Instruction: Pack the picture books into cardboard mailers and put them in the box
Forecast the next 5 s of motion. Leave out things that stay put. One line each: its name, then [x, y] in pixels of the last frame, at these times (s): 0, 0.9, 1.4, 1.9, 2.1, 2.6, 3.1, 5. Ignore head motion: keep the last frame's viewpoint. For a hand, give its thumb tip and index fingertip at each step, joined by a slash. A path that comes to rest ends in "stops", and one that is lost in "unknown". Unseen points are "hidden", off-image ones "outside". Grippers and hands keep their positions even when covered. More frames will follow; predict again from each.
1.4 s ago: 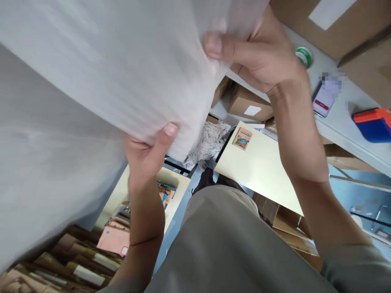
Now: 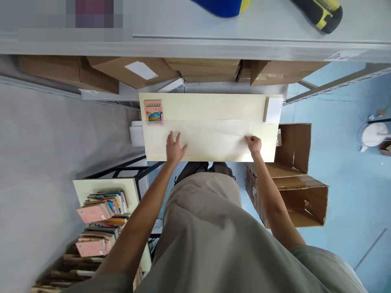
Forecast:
white foam wrapping sheet: [205, 140] [197, 137] [196, 136] [199, 135] [200, 134] [199, 137] [196, 137] [186, 133]
small pink picture book: [153, 112] [153, 112] [155, 112] [177, 101] [189, 95] [227, 135] [226, 134] [224, 130]
left hand: [189, 144]/[182, 133] [158, 136]/[161, 133] [155, 118]/[146, 110] unknown
right hand: [245, 136]/[247, 140] [161, 129]/[160, 129] [163, 126]/[162, 127] [194, 137]/[193, 132] [228, 142]/[226, 140] [240, 140]/[239, 141] [246, 135]/[247, 137] [223, 133]/[216, 136]

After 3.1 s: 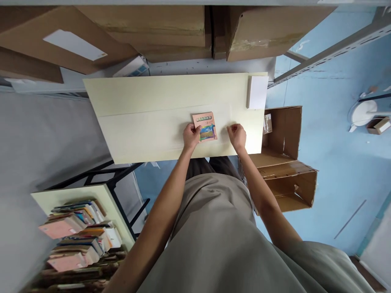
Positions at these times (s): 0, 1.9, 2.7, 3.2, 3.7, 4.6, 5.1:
white foam wrapping sheet: [168, 133] [154, 130] [146, 132] [147, 130] [143, 131] [145, 134] [145, 134]
small pink picture book: [205, 127] [202, 122] [198, 124] [183, 128] [181, 127] stops
left hand: [201, 125]/[198, 128] [194, 126]/[192, 125] [205, 136]/[203, 136] [179, 141]/[187, 142] [173, 140]/[172, 145] [185, 85]/[189, 79] outside
right hand: [229, 126]/[231, 127] [202, 125]/[194, 129] [203, 125]/[196, 126] [180, 113]/[185, 107] [179, 106]/[184, 98] [193, 83]/[202, 56] outside

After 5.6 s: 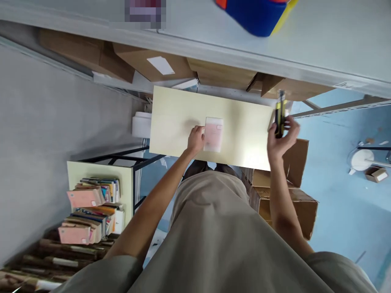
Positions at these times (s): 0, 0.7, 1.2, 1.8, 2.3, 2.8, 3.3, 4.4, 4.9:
white foam wrapping sheet: [188, 132] [181, 129] [178, 127] [180, 130] [185, 133] [212, 137] [222, 156] [214, 135] [213, 136]
small pink picture book: [213, 134] [213, 134] [213, 134] [213, 134] [213, 134] [213, 137] [222, 157] [214, 135] [214, 136]
yellow and black utility knife: [280, 115] [210, 129] [206, 129] [206, 135] [206, 156] [224, 152] [330, 28] [327, 39] [327, 39]
left hand: [202, 135]/[207, 128] [198, 132]/[204, 124] [195, 132]/[204, 125] [196, 131]/[204, 125] [199, 132]/[204, 124] [206, 138]/[209, 127] [327, 56]/[354, 31] [213, 145]/[211, 135] [213, 139]/[210, 131]
right hand: [275, 124]/[285, 114] [208, 134]/[212, 127] [206, 135]/[208, 126] [206, 142]/[207, 132] [208, 162]/[206, 152] [225, 160]/[225, 147] [327, 45]/[338, 29] [218, 139]/[218, 136] [212, 131]/[221, 134]

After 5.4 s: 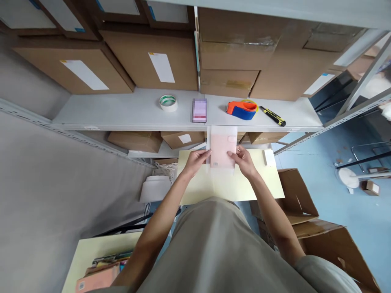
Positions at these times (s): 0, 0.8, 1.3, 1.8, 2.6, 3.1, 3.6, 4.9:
white foam wrapping sheet: [222, 147] [221, 143] [231, 153] [228, 155] [217, 158] [193, 158] [188, 164] [192, 164]
small pink picture book: [222, 150] [221, 143] [231, 155] [229, 157] [218, 159] [194, 160] [189, 165] [192, 164]
left hand: [212, 152]/[211, 156] [225, 158]/[225, 152] [219, 155]/[217, 154] [219, 157]/[215, 157] [209, 160]/[202, 154] [188, 162]/[188, 164] [184, 169]/[186, 167] outside
right hand: [229, 152]/[234, 154] [218, 153]/[216, 152] [240, 149]/[237, 157] [237, 150]/[232, 156] [223, 157]/[219, 159] [198, 158]/[200, 158] [192, 167]/[194, 164] outside

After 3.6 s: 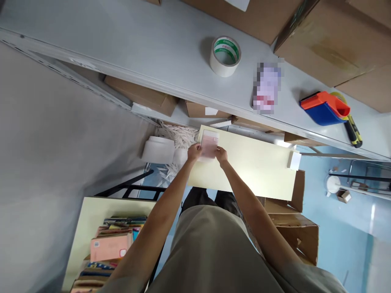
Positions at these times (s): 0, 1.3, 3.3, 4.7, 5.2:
brown cardboard mailer box: hidden outside hidden [270, 190] [269, 174]
left hand: [202, 148]/[203, 145] outside unknown
right hand: [213, 149]/[214, 146] outside outside [278, 190]/[277, 183] [282, 179]/[276, 172]

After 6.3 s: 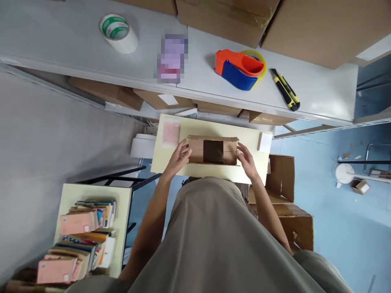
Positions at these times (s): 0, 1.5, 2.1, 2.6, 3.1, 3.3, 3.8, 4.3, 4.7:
brown cardboard mailer box: [213, 151] [209, 147] [209, 164] stops
orange and blue tape dispenser: [240, 69] [240, 69] [240, 69] [238, 71] [215, 103] [212, 124] [196, 149] [203, 151] [202, 158]
left hand: [193, 153]/[189, 142] [192, 143]/[194, 139] [193, 121]/[196, 110] [220, 91]/[223, 75] [213, 121]/[208, 117] [203, 140]/[201, 139] [185, 155]/[186, 147] [174, 154]/[180, 143] [184, 152]/[187, 151]
right hand: [237, 152]/[236, 143] [229, 150]/[231, 146] [237, 123]/[239, 111] [233, 84]/[242, 70] [212, 111]/[220, 111] [207, 132]/[212, 131] [193, 157]/[202, 151] [202, 164]/[207, 149] [204, 168]/[209, 154]

